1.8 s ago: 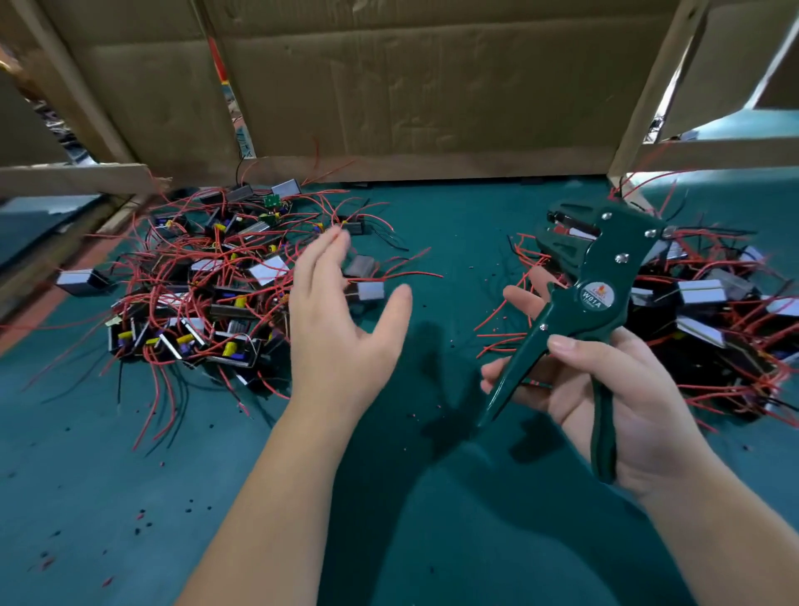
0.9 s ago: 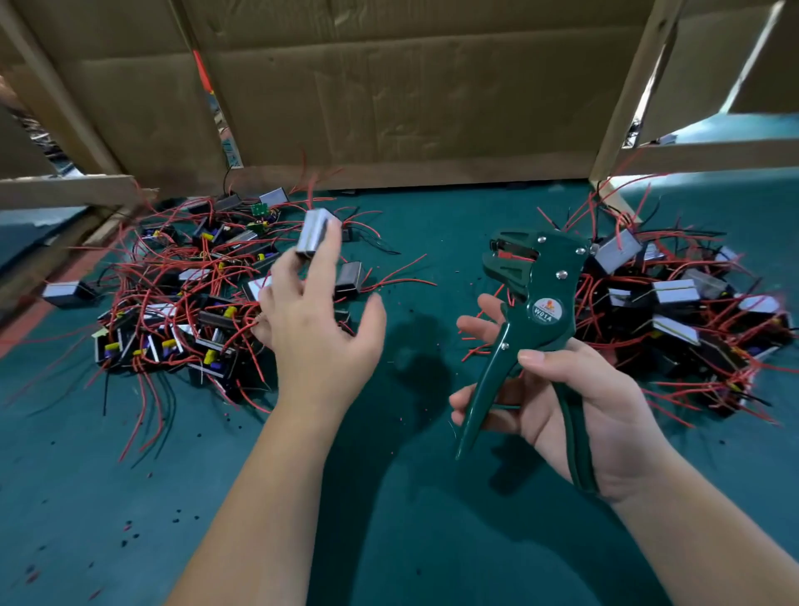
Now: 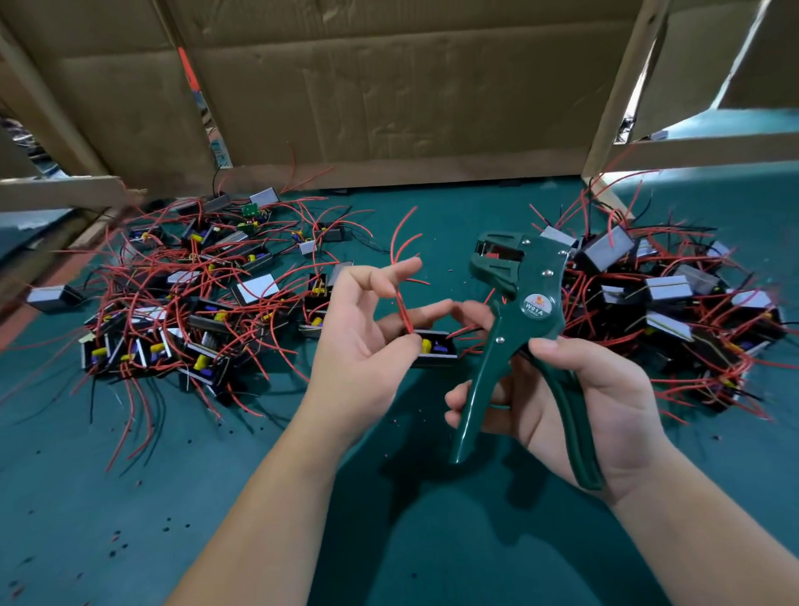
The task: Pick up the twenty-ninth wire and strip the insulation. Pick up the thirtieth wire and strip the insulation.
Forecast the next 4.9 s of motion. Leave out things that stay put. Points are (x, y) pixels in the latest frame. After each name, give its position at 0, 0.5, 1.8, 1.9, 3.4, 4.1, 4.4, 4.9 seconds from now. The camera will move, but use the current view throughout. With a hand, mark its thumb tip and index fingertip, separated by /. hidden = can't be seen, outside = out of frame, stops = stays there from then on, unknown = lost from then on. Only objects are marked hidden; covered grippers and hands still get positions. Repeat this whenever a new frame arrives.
green wire stripper: (532, 315) (562, 313) (488, 351) (488, 359) (478, 359) (483, 360) (481, 361) (490, 360)
small black module with red wires: (434, 347) (492, 442) hidden hidden hidden hidden hidden hidden
left hand: (412, 344)/(394, 301) (422, 439)/(467, 442) (404, 289)/(412, 299) (404, 288)/(411, 298) (395, 300)/(409, 312) (389, 304)/(400, 318) (392, 305)/(404, 314) (395, 306)/(408, 319)
right hand: (536, 364)/(447, 313) (559, 308)/(469, 340) (501, 393)/(427, 394) (492, 401)/(430, 402) (488, 395)/(425, 406) (468, 371)/(440, 419) (462, 392)/(434, 422) (473, 354)/(448, 423)

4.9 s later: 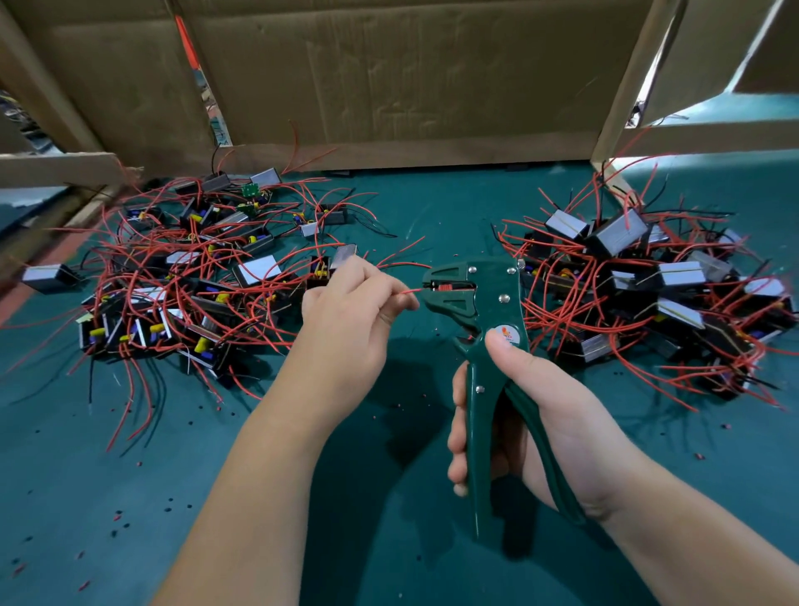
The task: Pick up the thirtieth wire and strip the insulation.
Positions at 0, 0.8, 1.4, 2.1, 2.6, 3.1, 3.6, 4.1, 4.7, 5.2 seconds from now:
green wire stripper: (499, 344) (481, 342) (472, 336) (609, 281) (553, 296) (557, 295) (548, 297) (517, 307) (519, 308) (590, 278)
small black module with red wires: hidden (403, 310) (435, 312) (558, 273) hidden hidden hidden hidden hidden hidden
small black module with red wires: hidden hidden hidden hidden hidden hidden (401, 278) (422, 278) (427, 330) hidden
left hand: (400, 288)/(413, 303) (368, 262)/(404, 260) (378, 263)/(406, 257) (362, 323)/(356, 284) (373, 309)/(357, 293) (372, 288)/(359, 346) (375, 281)/(379, 232) (391, 285)/(383, 231) (430, 352)/(443, 269) (458, 319)/(480, 302)
right hand: (482, 337)/(454, 407) (474, 390)/(403, 377) (450, 403)/(402, 343) (554, 311)/(559, 276) (540, 315)/(491, 289) (541, 315)/(493, 287) (539, 317)/(484, 288) (516, 336)/(444, 306) (520, 354)/(443, 321) (622, 305)/(499, 272)

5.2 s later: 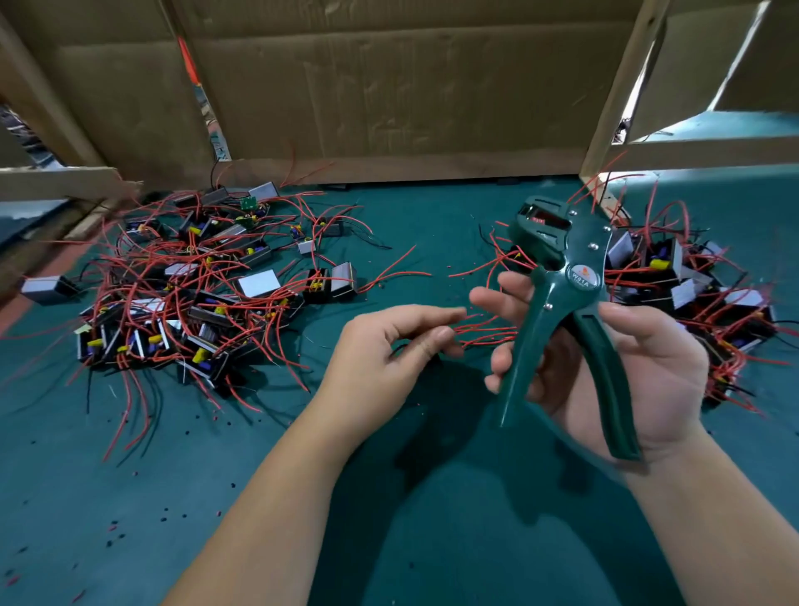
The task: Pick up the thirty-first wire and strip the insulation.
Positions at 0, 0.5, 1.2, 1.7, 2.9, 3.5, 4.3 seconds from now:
green wire stripper: (574, 290) (531, 311) (489, 349) (484, 355) (473, 358) (458, 368) (494, 352)
left hand: (452, 329)/(472, 313) (389, 288)/(401, 294) (398, 289)/(406, 293) (400, 294)/(402, 294) (349, 318)/(385, 306) (378, 327)/(392, 311) (402, 296)/(417, 318)
right hand: (603, 316)/(490, 284) (542, 339)/(465, 326) (475, 390)/(440, 392) (452, 385)/(441, 398) (465, 409)/(431, 405) (429, 393)/(416, 412) (482, 365)/(449, 397)

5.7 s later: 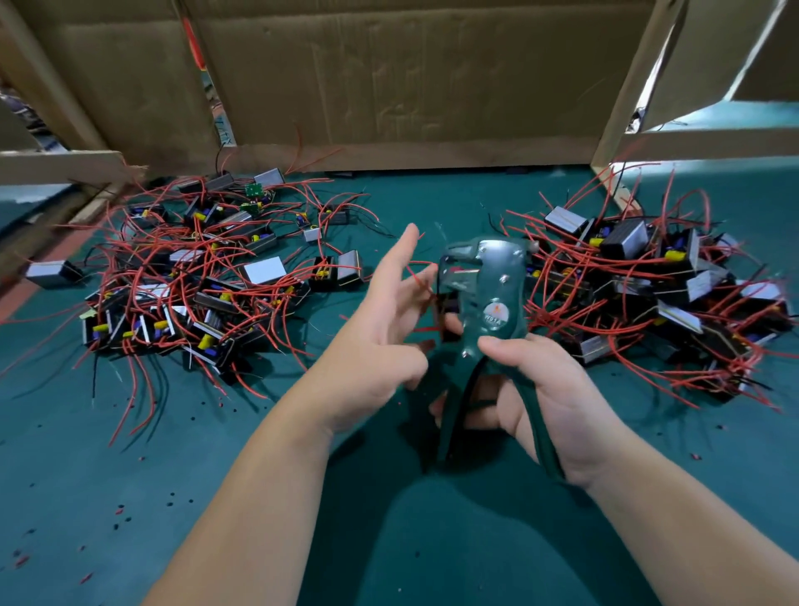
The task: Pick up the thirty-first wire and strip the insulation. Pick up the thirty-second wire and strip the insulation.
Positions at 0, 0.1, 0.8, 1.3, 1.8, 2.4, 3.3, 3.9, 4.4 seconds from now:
green wire stripper: (489, 325) (550, 289) (577, 286) (563, 294) (544, 300) (506, 315) (497, 334) (496, 343) (502, 337)
small black module with red wires: (448, 307) (518, 253) hidden hidden hidden hidden hidden hidden hidden
small black module with red wires: (323, 274) (323, 274) (323, 274) (349, 305) (455, 299) (448, 353) hidden hidden hidden
left hand: (411, 372)/(430, 231) (398, 337)/(414, 245) (377, 304)/(370, 272) (355, 306)/(332, 284) (446, 322)/(443, 307) (440, 299)/(454, 297) (414, 279)/(424, 285) (411, 284)/(420, 264) (426, 291)/(421, 241)
right hand: (474, 348)/(434, 337) (515, 319)/(496, 295) (542, 307)/(525, 295) (530, 321)/(514, 307) (528, 341)/(455, 297) (499, 349)/(432, 325) (508, 369)/(427, 360) (499, 335)/(440, 384) (498, 311)/(455, 380)

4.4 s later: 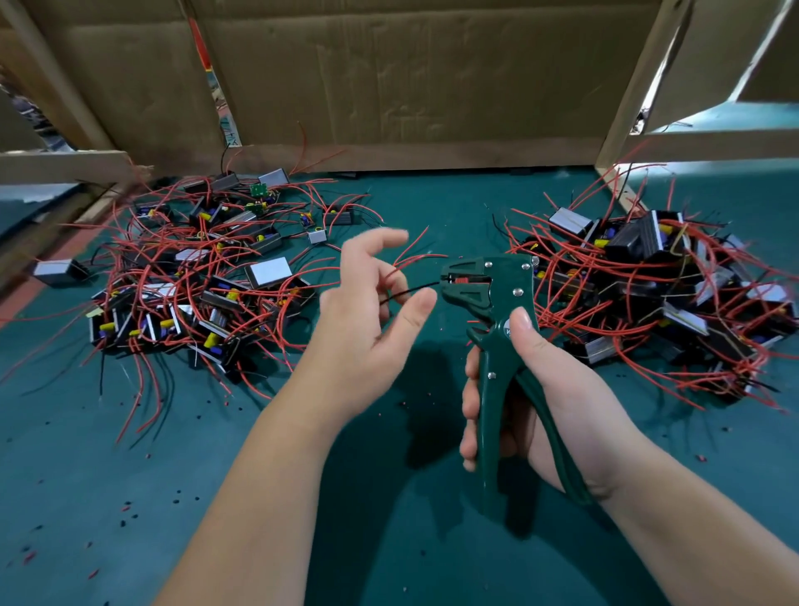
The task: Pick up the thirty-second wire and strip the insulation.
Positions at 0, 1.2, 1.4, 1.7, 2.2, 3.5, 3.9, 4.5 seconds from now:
green wire stripper: (509, 337) (503, 343) (506, 345) (541, 328) (496, 335) (487, 317) (544, 303) (520, 311)
small black module with red wires: hidden hidden hidden (428, 352) (445, 322) hidden hidden hidden
small black module with red wires: (364, 261) (364, 261) (364, 261) (364, 261) (364, 261) (364, 261) (364, 261) (369, 237)
left hand: (433, 291)/(428, 241) (412, 274)/(422, 281) (418, 281)/(420, 289) (420, 299)/(433, 308) (420, 304)/(421, 313) (380, 299)/(367, 266) (383, 305)/(383, 269) (381, 273)/(375, 248)
right hand: (506, 311)/(462, 380) (492, 355)/(449, 382) (488, 339)/(460, 382) (493, 316)/(488, 361) (478, 358)/(433, 350) (460, 342)/(431, 317) (505, 312)/(480, 304) (500, 334)/(451, 325)

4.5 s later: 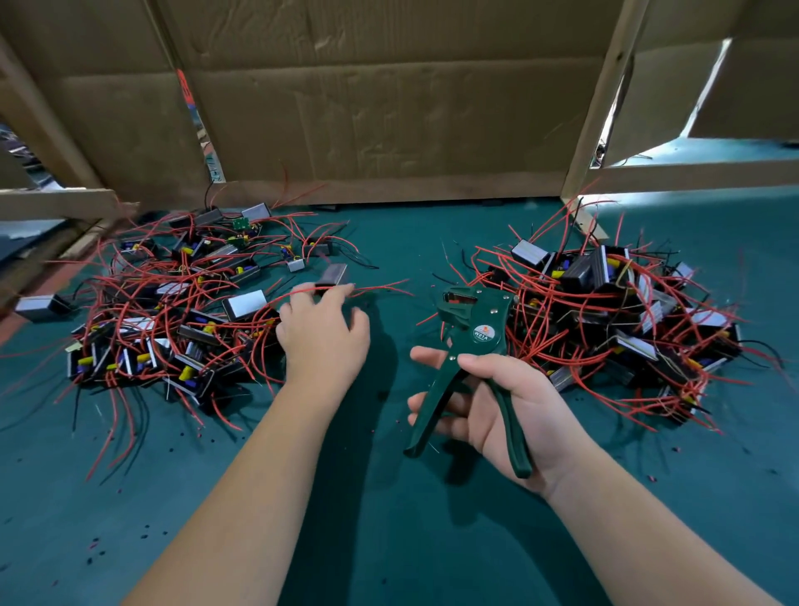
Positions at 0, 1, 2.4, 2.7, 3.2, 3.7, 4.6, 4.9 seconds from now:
green wire stripper: (478, 341) (512, 323) (453, 362) (454, 368) (454, 368) (457, 368) (465, 366) (474, 355)
small black module with red wires: (331, 277) (417, 364) (348, 372) (343, 381) (336, 382) (340, 384) (347, 382) (338, 387)
left hand: (355, 304)/(349, 280) (449, 376)/(435, 364) (389, 308)/(395, 305) (390, 311)/(398, 310) (387, 310)/(395, 309) (388, 313)/(391, 316) (370, 297)/(388, 325) (366, 302)/(385, 323)
right hand: (457, 365)/(418, 355) (523, 339)/(434, 319) (460, 398)/(397, 389) (433, 391)/(405, 399) (449, 364)/(411, 402) (445, 364)/(414, 404) (444, 354)/(428, 408) (458, 370)/(412, 370)

